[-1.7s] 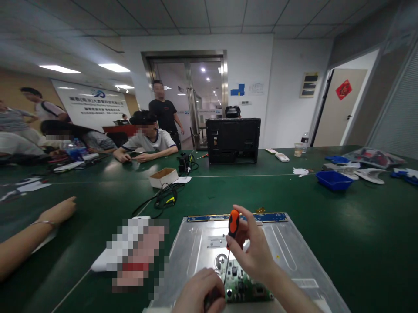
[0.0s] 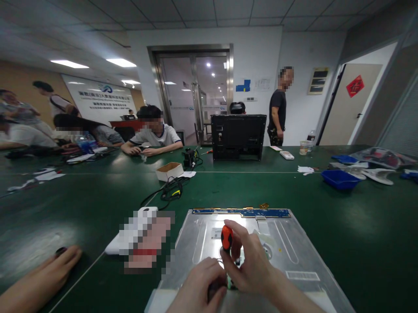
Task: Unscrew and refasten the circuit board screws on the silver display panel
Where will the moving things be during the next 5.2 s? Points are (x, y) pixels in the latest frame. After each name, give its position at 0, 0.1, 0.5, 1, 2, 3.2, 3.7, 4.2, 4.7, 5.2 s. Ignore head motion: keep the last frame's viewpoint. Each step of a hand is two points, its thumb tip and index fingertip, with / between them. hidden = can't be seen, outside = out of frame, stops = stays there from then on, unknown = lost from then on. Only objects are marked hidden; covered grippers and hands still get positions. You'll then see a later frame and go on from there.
left hand: (222, 294)/(229, 291) (224, 293)/(230, 291) (222, 293)/(232, 288) (223, 292)/(230, 284) (222, 289)/(228, 286) (220, 290)/(228, 284) (220, 291)/(228, 282) (227, 289)/(231, 283) (226, 290)/(231, 283) (222, 289)/(233, 278)
right hand: (226, 252)/(223, 224) (226, 252)/(222, 224) (227, 252)/(223, 223) (227, 253)/(222, 227) (227, 256)/(222, 230) (223, 255)/(223, 231) (220, 258)/(214, 234) (226, 259)/(218, 227) (226, 257)/(218, 228) (222, 259)/(218, 232)

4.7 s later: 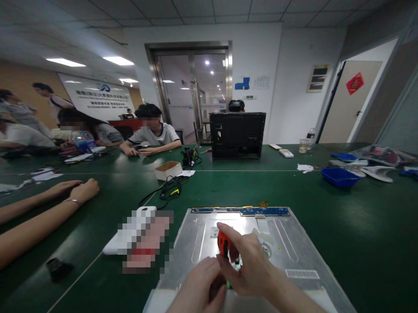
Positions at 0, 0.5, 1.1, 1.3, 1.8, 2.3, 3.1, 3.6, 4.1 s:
left hand: (225, 289)/(230, 282) (221, 288)/(233, 277) (224, 288)/(236, 274) (222, 288)/(235, 276) (223, 287)/(232, 282) stops

